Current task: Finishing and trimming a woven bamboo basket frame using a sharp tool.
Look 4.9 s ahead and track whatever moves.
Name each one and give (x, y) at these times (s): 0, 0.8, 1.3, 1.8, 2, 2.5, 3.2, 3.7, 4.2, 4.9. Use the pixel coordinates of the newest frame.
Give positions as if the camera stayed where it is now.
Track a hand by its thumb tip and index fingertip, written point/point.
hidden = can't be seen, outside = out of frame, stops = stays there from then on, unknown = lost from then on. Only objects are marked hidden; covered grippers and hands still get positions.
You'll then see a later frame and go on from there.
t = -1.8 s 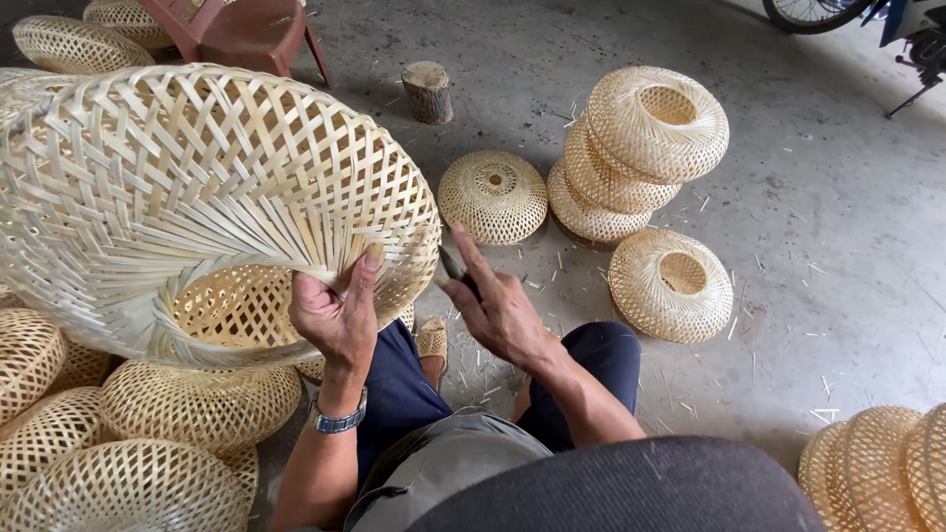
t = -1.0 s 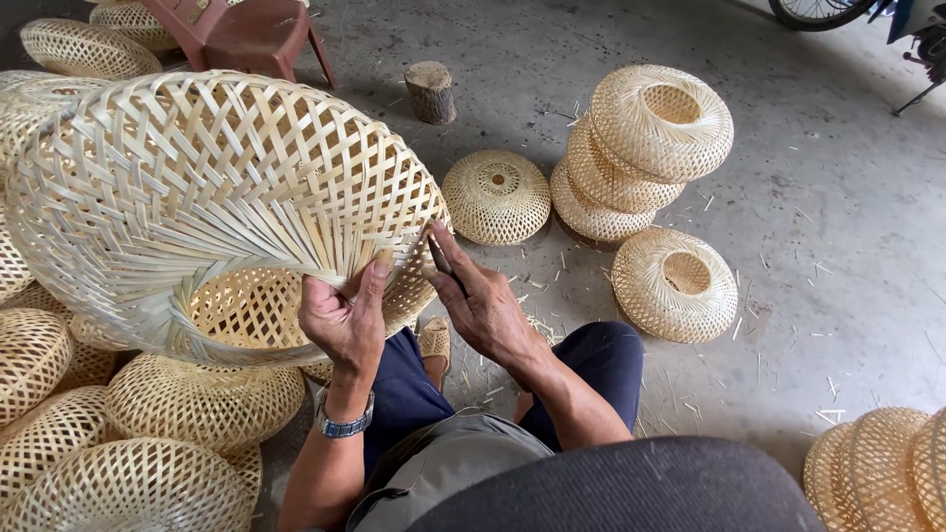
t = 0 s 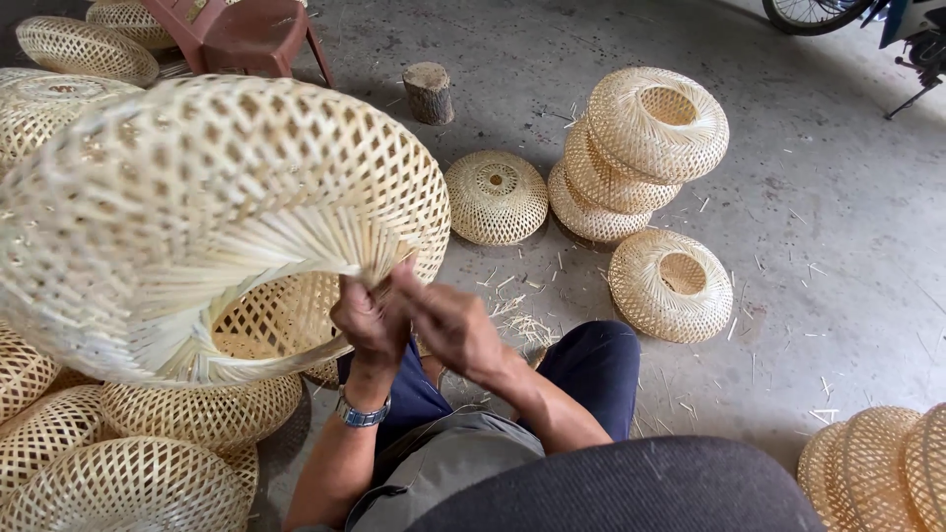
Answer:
round woven bamboo basket: (219, 229) (242, 222) (251, 229) (241, 229) (246, 230) (238, 229) (235, 223) (247, 208) (287, 214) (360, 209)
wooden-handled knife: (449, 280) (445, 282) (437, 279) (433, 277) (432, 279) (431, 275) (423, 295) (439, 304) (535, 320) (486, 303)
left hand: (406, 275)/(386, 256) (401, 263)/(379, 251) (395, 263)/(373, 256) (396, 264)/(375, 252) (396, 263)/(373, 252) (392, 262)/(370, 251) (395, 266)/(371, 258) (399, 261)/(380, 253) (378, 252)/(365, 250) (325, 231)/(340, 225)
right hand: (406, 308)/(399, 267) (425, 287)/(452, 213) (424, 279)/(425, 229) (417, 284)/(424, 220) (418, 280)/(417, 228) (420, 282)/(426, 218) (405, 295)/(399, 246) (417, 300)/(402, 255) (551, 224)/(563, 190) (468, 298)/(479, 244)

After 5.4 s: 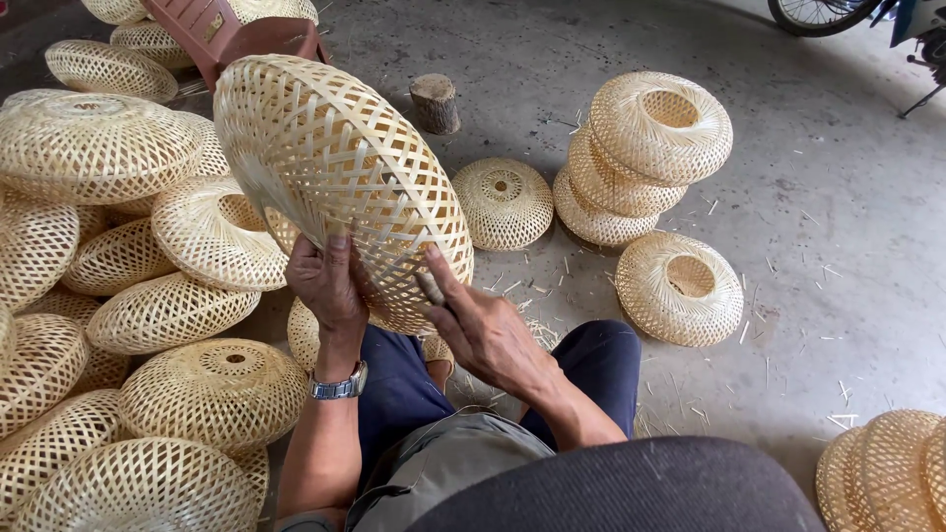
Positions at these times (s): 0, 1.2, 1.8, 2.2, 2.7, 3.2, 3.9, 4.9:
round woven bamboo basket: (344, 192) (361, 208) (319, 193) (314, 185) (320, 196) (399, 220) (451, 242) (491, 337)
wooden-handled knife: (446, 303) (481, 299) (524, 290) (485, 264) (488, 272) (599, 327) (671, 355) (632, 332)
left hand: (338, 235)/(343, 223) (346, 242)/(351, 243) (406, 276)/(359, 275) (430, 276)/(381, 272) (441, 283)/(393, 282) (468, 335)/(419, 310) (487, 368)/(454, 338) (492, 400)/(514, 326)
right hand: (428, 317)/(437, 244) (460, 292)/(457, 268) (475, 261)/(500, 218) (474, 268)/(490, 210) (475, 271)/(471, 222) (584, 251)/(596, 217) (645, 267)/(668, 217) (654, 267)/(630, 261)

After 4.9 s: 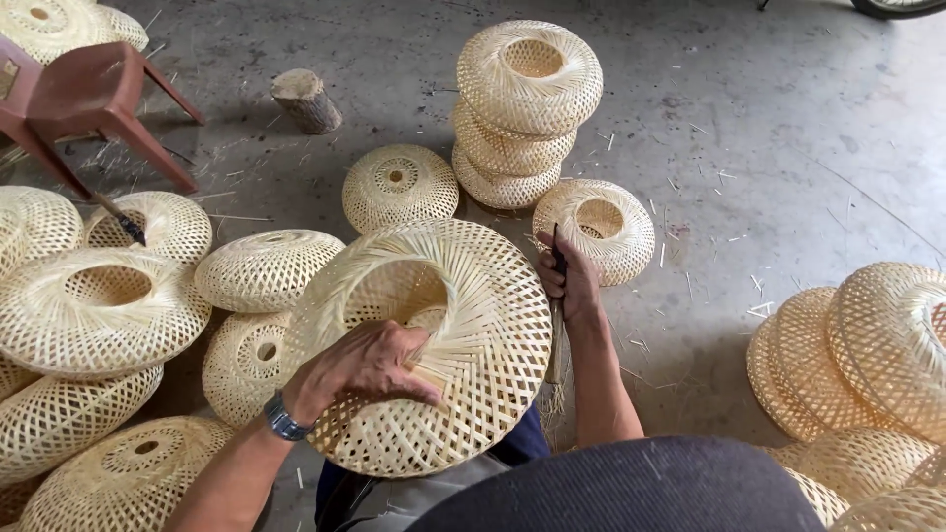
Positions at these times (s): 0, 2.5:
round woven bamboo basket: (418, 347) (412, 322)

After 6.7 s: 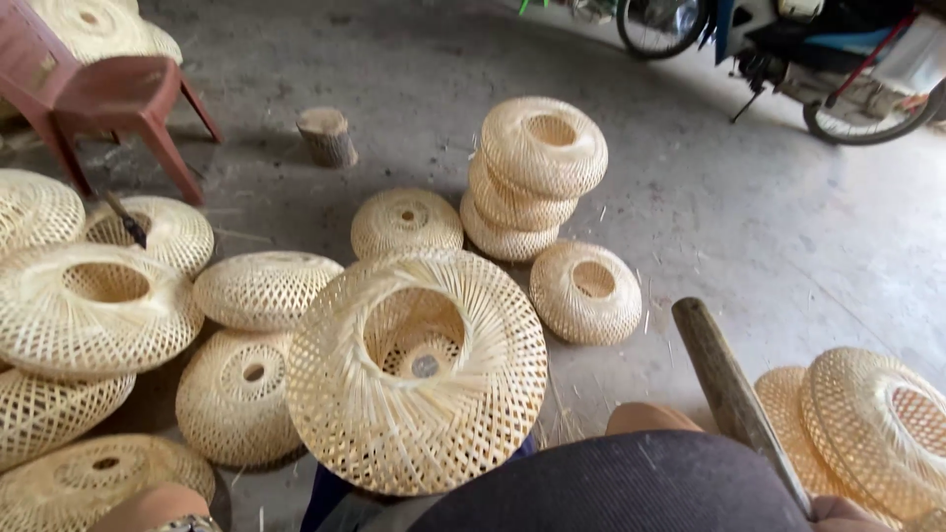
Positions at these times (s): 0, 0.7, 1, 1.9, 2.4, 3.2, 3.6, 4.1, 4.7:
round woven bamboo basket: (415, 369) (415, 369) (415, 369) (404, 196) (345, 198) (288, 188) (256, 211) (250, 220) (217, 220)
wooden-handled knife: hidden hidden (666, 337) (549, 345) (524, 331) (478, 278) (463, 289) (457, 290) (441, 298)

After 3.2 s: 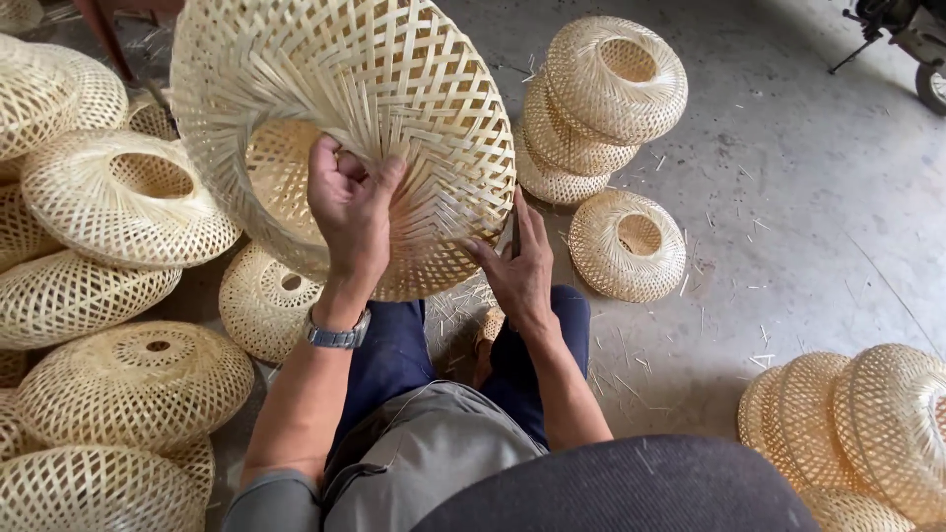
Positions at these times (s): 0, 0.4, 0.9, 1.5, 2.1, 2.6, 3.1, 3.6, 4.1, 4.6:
round woven bamboo basket: (344, 140) (314, 160) (308, 168) (280, 164) (261, 145) (316, 156) (305, 170) (303, 182) (316, 194) (326, 201)
wooden-handled knife: (516, 251) (502, 259) (497, 259) (481, 266) (520, 247) (497, 279) (495, 261) (480, 258) (484, 267) (508, 256)
left hand: (400, 161)/(370, 147) (385, 179)/(347, 161) (375, 186)/(336, 166) (383, 194)/(340, 176) (371, 204)/(333, 178) (404, 191)/(389, 205) (409, 234)/(375, 252) (410, 253)/(378, 264) (410, 261)/(390, 265) (421, 277)/(393, 276)
right hand: (466, 244)/(519, 186) (455, 242)/(475, 213) (450, 243)/(467, 216) (432, 251)/(451, 216) (469, 236)/(498, 199) (458, 251)/(487, 204) (466, 228)/(469, 216) (445, 239)/(451, 222) (452, 258)/(446, 229) (454, 248)/(483, 187)

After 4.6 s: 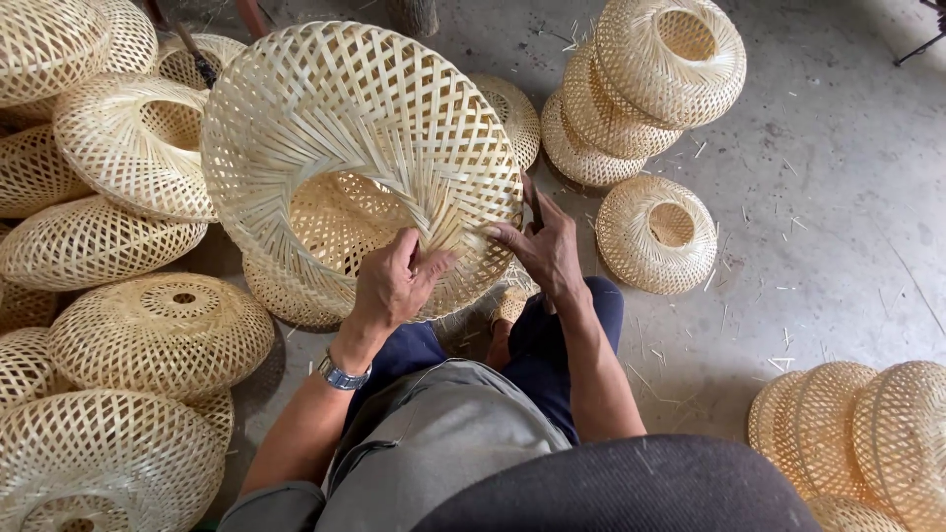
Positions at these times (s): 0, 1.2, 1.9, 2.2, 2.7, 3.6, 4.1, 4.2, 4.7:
round woven bamboo basket: (362, 171) (364, 177) (364, 175) (362, 174) (363, 173) (357, 169) (390, 149) stops
wooden-handled knife: (541, 244) (562, 260) (557, 253) (551, 253) (548, 262) (539, 274) (526, 275) (524, 277) (530, 283)
left hand: (451, 257)/(422, 254) (423, 214)/(416, 198) (423, 211)/(424, 200) (420, 213)/(421, 197) (424, 214)/(419, 199) (404, 209)/(394, 199) (330, 181)/(347, 167) stops
right hand: (487, 231)/(522, 170) (509, 237)/(521, 190) (468, 243)/(442, 208) (472, 246)/(447, 205) (457, 250)/(453, 186) (521, 252)/(525, 231) (505, 277)/(512, 234) (503, 279)/(511, 235) (510, 272)/(513, 234)

